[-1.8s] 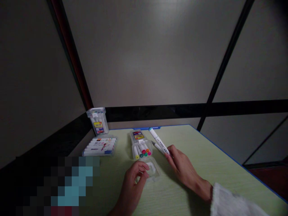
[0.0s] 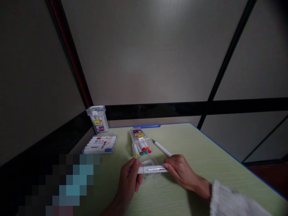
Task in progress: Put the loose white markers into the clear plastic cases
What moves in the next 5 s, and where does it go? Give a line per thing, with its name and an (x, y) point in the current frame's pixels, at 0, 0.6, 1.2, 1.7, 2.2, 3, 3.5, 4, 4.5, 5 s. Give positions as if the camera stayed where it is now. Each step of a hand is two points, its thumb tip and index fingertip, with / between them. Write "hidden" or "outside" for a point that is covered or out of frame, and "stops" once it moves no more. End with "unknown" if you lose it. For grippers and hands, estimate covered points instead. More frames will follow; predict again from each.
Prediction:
left hand: (142, 158)/(142, 173) (141, 157)/(142, 171) (143, 159)/(140, 171) (143, 158)/(140, 171) (146, 162)/(143, 171) (147, 165)/(144, 170) (146, 165)/(145, 170) (147, 165)/(145, 170) (145, 162)/(141, 169) (145, 162)/(140, 170)
right hand: (164, 164)/(167, 174) (163, 169)/(165, 174) (159, 175)/(160, 176) (158, 176)/(160, 176) (159, 175)/(158, 172) (159, 172)/(156, 169) stops

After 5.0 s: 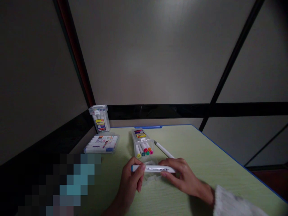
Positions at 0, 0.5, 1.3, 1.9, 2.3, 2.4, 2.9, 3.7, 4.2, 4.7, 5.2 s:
white marker with turquoise ends: (158, 169) (155, 164) (156, 165) (157, 166) (156, 165) (156, 165) (158, 163) (162, 155) (159, 156) (158, 155) (156, 156)
left hand: (147, 163)/(141, 171) (143, 159)/(138, 169) (146, 162)/(147, 167) (147, 165)/(151, 167) (146, 164)/(151, 166) (146, 163)/(151, 167) (146, 159)/(140, 158) (153, 182)/(162, 175) (153, 186)/(164, 171) (152, 185)/(162, 168) (151, 183)/(161, 168)
right hand: (161, 173)/(158, 171) (169, 161)/(159, 161) (166, 153)/(160, 161) (168, 155)/(163, 163) (168, 156)/(163, 162) (167, 155)/(162, 161) (167, 156)/(159, 163) (170, 150)/(162, 154) (166, 153)/(158, 156) (164, 156)/(158, 154) (161, 161)/(157, 158)

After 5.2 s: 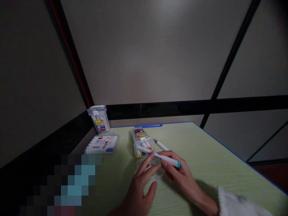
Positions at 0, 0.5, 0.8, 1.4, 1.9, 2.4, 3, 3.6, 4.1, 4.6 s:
white marker with turquoise ends: (157, 155) (154, 157) (152, 159) (151, 159) (149, 159) (148, 156) (146, 154) (144, 155) (143, 153) (141, 151)
left hand: (152, 183)/(162, 167) (149, 178)/(158, 165) (147, 175)/(156, 164) (146, 173)/(154, 164) (144, 170)/(151, 170) (149, 179)/(156, 168) (148, 173)/(154, 161) (148, 171)/(152, 163) (146, 167)/(150, 163) (143, 164)/(146, 159)
right hand: (162, 160)/(157, 157) (156, 168)/(151, 155) (155, 173)/(150, 158) (159, 175)/(151, 170) (154, 177)/(148, 167) (159, 171)/(153, 167) (159, 174)/(153, 171) (156, 179)/(147, 166) (154, 182)/(147, 162) (154, 177)/(149, 174)

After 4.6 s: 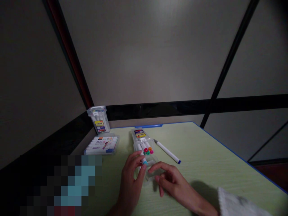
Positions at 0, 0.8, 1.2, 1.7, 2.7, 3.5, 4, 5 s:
white marker with turquoise ends: (141, 152) (140, 149) (140, 149) (141, 148) (139, 146) stops
left hand: (143, 164)/(146, 159) (140, 164)/(144, 154) (140, 165)/(144, 152) (140, 168)/(145, 153) (141, 170)/(143, 150) (142, 170)/(142, 150) (141, 171)/(143, 150) (141, 170)/(146, 153)
right hand: (154, 178)/(149, 175) (152, 179)/(150, 179) (151, 178)/(150, 179) (151, 179)/(150, 180) (151, 180)/(150, 181) (151, 180)/(150, 182) (151, 180)/(150, 182) (153, 176)/(152, 181)

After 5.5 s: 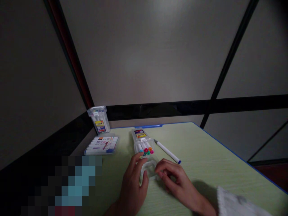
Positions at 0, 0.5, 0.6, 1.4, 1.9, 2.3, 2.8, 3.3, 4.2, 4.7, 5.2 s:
uncapped white marker with dark blue end: (166, 151) (166, 151) (166, 151) (166, 151) (167, 152) (166, 154) (165, 153) (165, 151) (160, 154) (156, 160) (154, 168)
left hand: (142, 170)/(148, 161) (143, 172)/(151, 166) (143, 172)/(151, 167) (143, 173)/(152, 169) (144, 173)/(152, 171) (144, 173)/(152, 172) (144, 173)/(152, 173) (145, 174)/(153, 174) (146, 175)/(153, 166) (146, 178)/(152, 163) (147, 178)/(154, 161)
right hand: (158, 172)/(156, 178) (161, 172)/(157, 177) (161, 171)/(157, 176) (170, 160)/(161, 158) (172, 160)/(163, 152) (171, 160)/(163, 155) (170, 160)/(162, 158) (169, 158)/(160, 155) (165, 167)/(156, 152) (161, 171)/(155, 166) (159, 177)/(154, 173)

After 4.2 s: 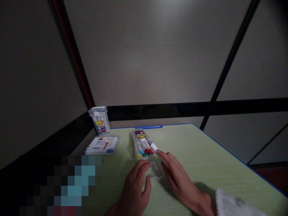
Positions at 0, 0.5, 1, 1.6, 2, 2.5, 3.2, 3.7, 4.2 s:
uncapped white marker with dark blue end: (160, 155) (156, 161) (154, 168) (152, 179) (152, 182) (152, 183) (151, 181) (150, 178) (149, 172)
left hand: (146, 176)/(153, 167) (146, 179)/(152, 163) (147, 179)/(154, 162) (150, 185)/(153, 174) (152, 185)/(154, 181) (161, 188)/(152, 186) (156, 191)/(151, 185) (151, 184)/(148, 181) (152, 178)/(145, 174)
right hand: (165, 168)/(156, 153) (161, 172)/(155, 167) (159, 178)/(154, 174) (154, 184)/(160, 188) (156, 192)/(158, 194) (157, 192)/(157, 194) (156, 191)/(156, 192) (156, 186)/(153, 188) (160, 180)/(160, 186)

